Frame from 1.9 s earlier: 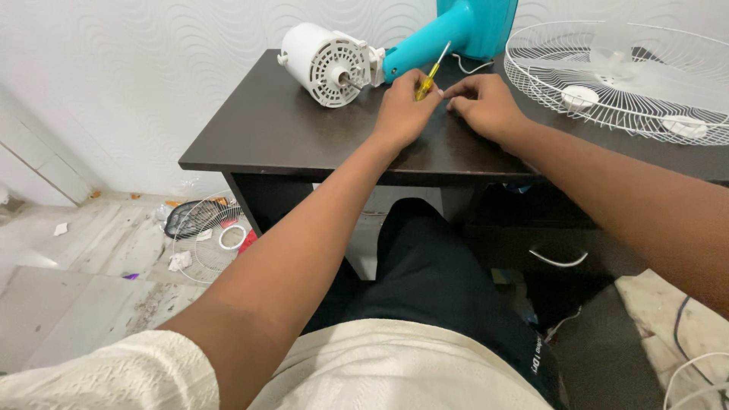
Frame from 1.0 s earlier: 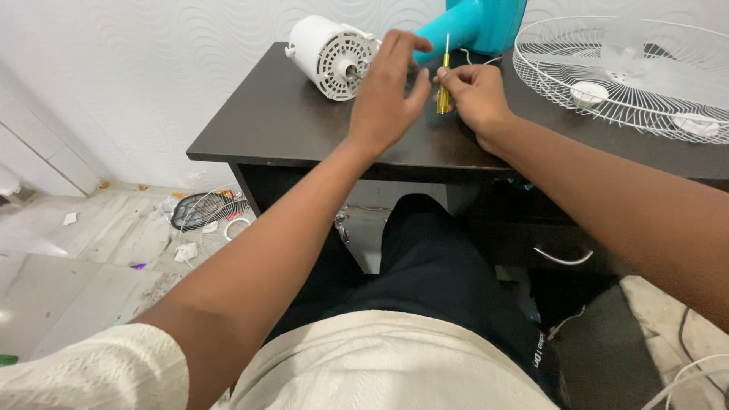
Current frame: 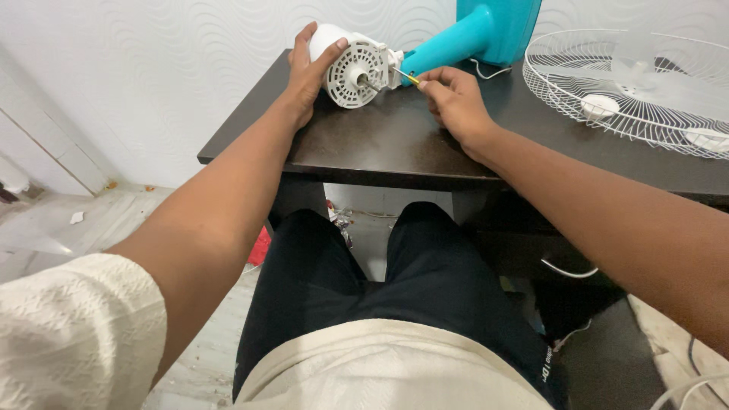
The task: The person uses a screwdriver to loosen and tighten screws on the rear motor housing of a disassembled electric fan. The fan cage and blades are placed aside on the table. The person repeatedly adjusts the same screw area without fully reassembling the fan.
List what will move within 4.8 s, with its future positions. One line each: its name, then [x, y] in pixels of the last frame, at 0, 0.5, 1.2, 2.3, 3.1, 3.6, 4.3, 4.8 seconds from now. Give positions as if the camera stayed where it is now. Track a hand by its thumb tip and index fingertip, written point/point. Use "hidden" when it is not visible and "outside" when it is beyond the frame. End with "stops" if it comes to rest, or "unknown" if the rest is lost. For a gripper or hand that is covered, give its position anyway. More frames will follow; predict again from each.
yellow screwdriver: [417, 82] [397, 74] [394, 80] [398, 81] [393, 81] [391, 81] [389, 74] [391, 74]
left hand: [341, 45]/[311, 25] [349, 51]/[313, 26] [348, 52]/[313, 25] [348, 54]/[313, 28] [351, 59]/[316, 27] stops
right hand: [422, 84]/[416, 86] [401, 76]/[397, 80] [385, 80]/[381, 76] [386, 80]/[383, 73] [380, 78]/[385, 76] [385, 74]/[390, 73] [388, 75]/[389, 67] [387, 75]/[395, 69]

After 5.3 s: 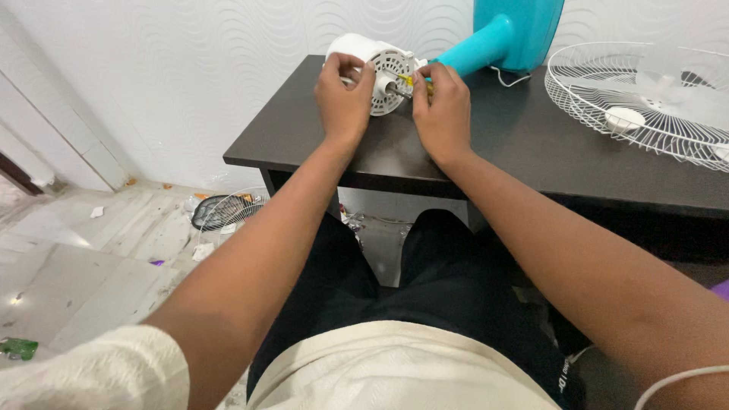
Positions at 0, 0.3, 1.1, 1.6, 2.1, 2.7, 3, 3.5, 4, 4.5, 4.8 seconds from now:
left hand: [371, 66]/[360, 69] [406, 76]/[409, 91] [412, 69]/[415, 92] [410, 78]/[410, 89] [414, 78]/[414, 89] [414, 77]/[414, 89] [410, 78]/[412, 88] [411, 79]/[412, 90] [417, 79]/[420, 89] [415, 77]/[417, 88] [411, 79]/[413, 87]
right hand: [418, 74]/[421, 77] [423, 74]/[418, 65] [425, 78]/[436, 99] [418, 89]/[434, 94] [420, 89]/[437, 95] [417, 94]/[430, 90] [419, 85]/[434, 103] [417, 93]/[435, 88] [418, 92]/[433, 86] [422, 90]/[435, 84] [422, 87]/[437, 98]

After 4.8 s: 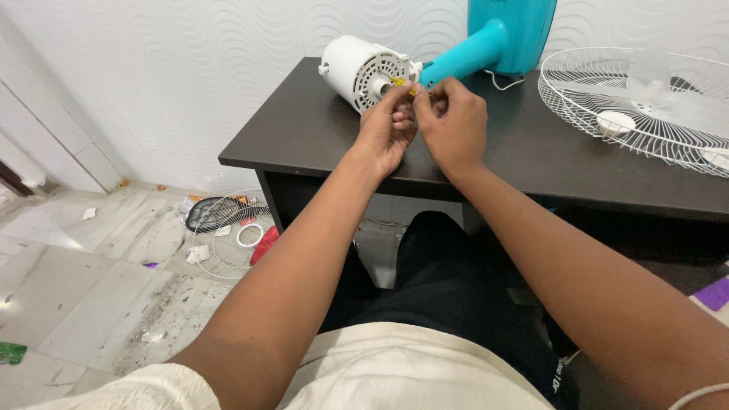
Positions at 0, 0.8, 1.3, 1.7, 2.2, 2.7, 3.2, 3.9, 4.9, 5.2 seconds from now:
right hand: [417, 91]/[431, 102] [413, 96]/[429, 93] [413, 89]/[428, 98] [410, 90]/[425, 103] [416, 88]/[432, 101] [418, 88]/[433, 95] [417, 88]/[431, 91] [417, 87]/[425, 92] [416, 91]/[422, 88] [410, 95]/[417, 85]

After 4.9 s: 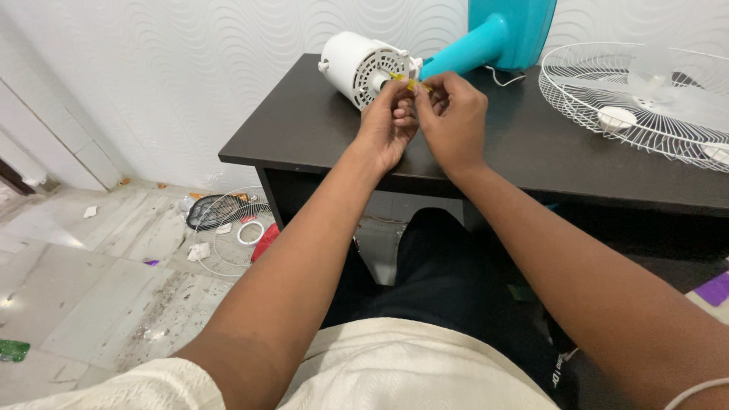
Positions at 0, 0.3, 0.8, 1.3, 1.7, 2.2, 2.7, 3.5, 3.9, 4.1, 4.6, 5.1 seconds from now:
right hand: [418, 87]/[424, 84] [412, 91]/[419, 81] [408, 90]/[421, 81] [407, 91]/[418, 81] [409, 99]/[414, 84] [409, 99]/[412, 84] [416, 99]/[417, 87] [411, 89]/[422, 99] [418, 94]/[421, 83] [413, 92]/[426, 81] [412, 96]/[417, 83] [412, 103]/[409, 89]

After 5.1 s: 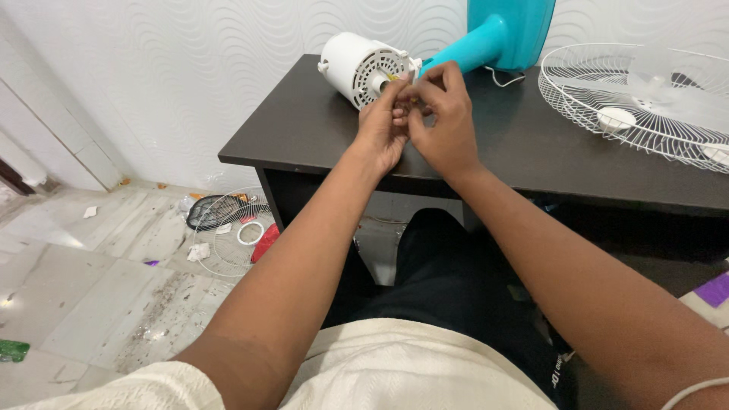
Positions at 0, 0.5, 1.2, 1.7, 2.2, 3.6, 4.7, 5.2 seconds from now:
right hand: [411, 103]/[408, 89] [408, 101]/[407, 87] [407, 100]/[410, 89] [420, 100]/[412, 86] [412, 93]/[418, 87] [418, 96]/[419, 86] [415, 87]/[420, 87] [413, 86]/[419, 86]

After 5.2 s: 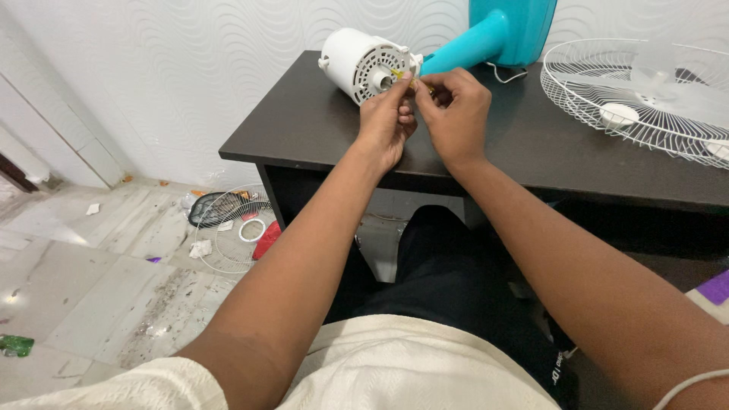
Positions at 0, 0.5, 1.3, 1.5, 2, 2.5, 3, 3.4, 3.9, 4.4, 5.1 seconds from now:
right hand: [416, 82]/[422, 81] [417, 84]/[421, 81] [413, 86]/[422, 75] [418, 86]/[421, 73] [410, 87]/[420, 91] [415, 98]/[412, 81] [419, 96]/[411, 87] [408, 87]/[416, 84] [408, 93]/[417, 79] [416, 102]/[410, 87] [414, 94]/[417, 72]

